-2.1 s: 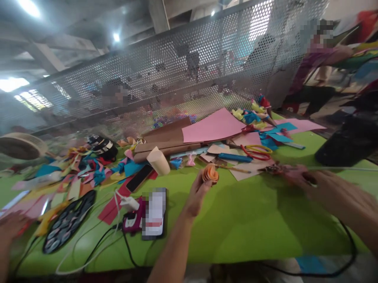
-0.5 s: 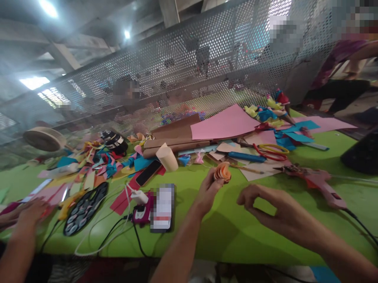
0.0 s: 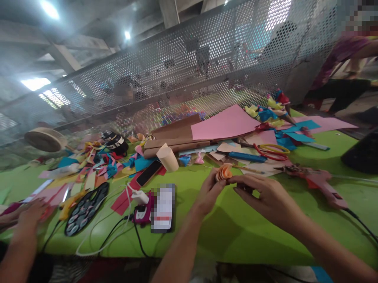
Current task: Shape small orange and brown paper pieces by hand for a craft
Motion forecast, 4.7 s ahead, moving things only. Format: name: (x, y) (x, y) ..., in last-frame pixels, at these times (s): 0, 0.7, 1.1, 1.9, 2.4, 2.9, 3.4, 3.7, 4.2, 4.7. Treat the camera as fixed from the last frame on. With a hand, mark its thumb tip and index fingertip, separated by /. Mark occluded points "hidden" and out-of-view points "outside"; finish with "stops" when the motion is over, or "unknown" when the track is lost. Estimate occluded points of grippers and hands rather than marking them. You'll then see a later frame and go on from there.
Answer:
brown paper cone with orange swirl top: (223, 174) (224, 175) (224, 175) (226, 175) (228, 177) (230, 179) (230, 179) (228, 177) (224, 177) (231, 183)
left hand: (226, 179)/(228, 173) (228, 180)/(230, 173) (227, 180)/(229, 174) (229, 181)/(231, 174) (232, 183)/(234, 175) (233, 183)/(235, 178) (233, 184)/(235, 179) (231, 181)/(233, 177) (233, 186)/(229, 174) (230, 184)/(228, 168)
right hand: (238, 186)/(225, 183) (242, 182)/(238, 183) (239, 187)/(230, 186) (235, 187)/(226, 184) (234, 187)/(228, 189) (236, 188)/(234, 192) (237, 189)/(232, 191) (268, 195)/(261, 192) (274, 202)/(274, 202) (284, 204)/(260, 188)

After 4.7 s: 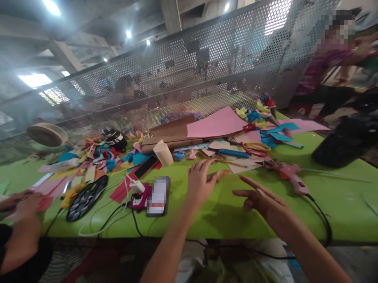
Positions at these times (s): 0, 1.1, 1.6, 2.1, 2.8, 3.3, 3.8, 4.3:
left hand: (216, 175)/(216, 161) (289, 236)/(266, 194) (281, 236)/(257, 194) (274, 233)/(250, 188) (229, 197)/(230, 188) (231, 193)/(233, 191) (229, 189)/(234, 191) (228, 188)/(234, 191)
right hand: (256, 189)/(241, 178) (283, 215)/(261, 189) (281, 232)/(255, 194) (272, 243)/(240, 204) (271, 196)/(232, 187) (260, 191)/(233, 190) (256, 188)/(232, 190) (257, 190)/(236, 188)

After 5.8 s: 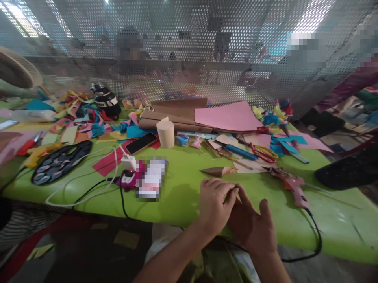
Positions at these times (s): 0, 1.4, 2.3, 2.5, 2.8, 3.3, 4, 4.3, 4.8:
left hand: (237, 188)/(238, 189) (230, 183)/(231, 190) (228, 185)/(231, 184) (233, 188)/(232, 186) (229, 182)/(230, 189) (229, 187)/(231, 184) (224, 184)/(229, 186) (224, 182)/(226, 185) (225, 185)/(227, 193)
right hand: (264, 195)/(239, 187) (262, 195)/(238, 187) (261, 197)/(234, 188) (261, 198)/(234, 191) (263, 199)/(232, 189) (262, 199)/(233, 189) (263, 201)/(229, 187) stops

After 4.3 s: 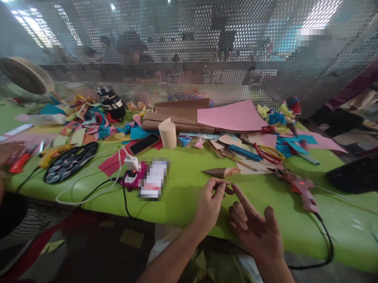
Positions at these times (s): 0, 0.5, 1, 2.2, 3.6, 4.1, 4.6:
left hand: (226, 183)/(228, 187) (227, 186)/(229, 194) (225, 185)/(226, 197) (225, 185)/(227, 190) (242, 215)/(238, 216) (249, 280)/(237, 275) (229, 261)/(224, 258)
right hand: (267, 203)/(233, 187) (269, 203)/(232, 188) (261, 213)/(228, 193) (266, 204)/(232, 191) unknown

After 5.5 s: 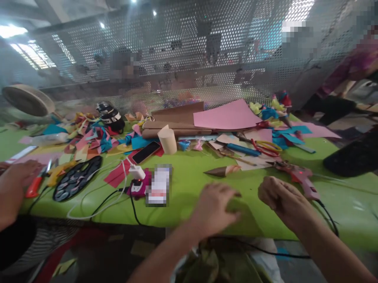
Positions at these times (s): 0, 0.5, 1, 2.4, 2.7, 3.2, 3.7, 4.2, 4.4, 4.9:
brown paper cone with orange swirl top: (223, 171) (221, 158) (223, 158) (227, 160) (227, 161) (227, 160) (228, 159) (219, 158) (221, 163) (223, 163)
left hand: (244, 216)/(241, 197) (221, 168)/(218, 163) (226, 169)/(222, 164) (232, 170)/(224, 169) (233, 170)/(224, 170) (231, 171)/(225, 169) (228, 171)/(225, 170) (211, 168)/(212, 163) (207, 167)/(208, 164) (236, 173)/(234, 166)
right hand: (268, 177)/(274, 198) (263, 145)/(258, 142) (231, 165)/(227, 156) (224, 169)/(223, 165) (224, 169)/(224, 164) (227, 168)/(224, 162) (226, 168)/(224, 164) (240, 156)/(231, 155) (246, 153)/(238, 158) (236, 165)/(229, 162)

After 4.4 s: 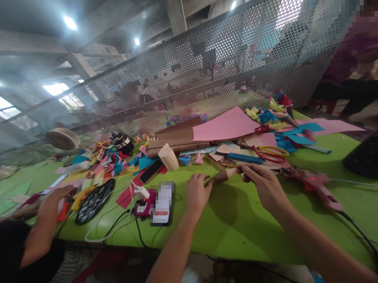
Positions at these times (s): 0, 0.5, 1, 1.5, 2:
left hand: (210, 181)/(210, 178) (235, 186)/(234, 179) (227, 183)/(231, 179) (229, 188)/(224, 189) (232, 192)/(225, 191)
right hand: (242, 165)/(237, 170) (231, 179)/(227, 175) (228, 182)/(222, 174) (225, 184)/(224, 175) (225, 187)/(225, 175)

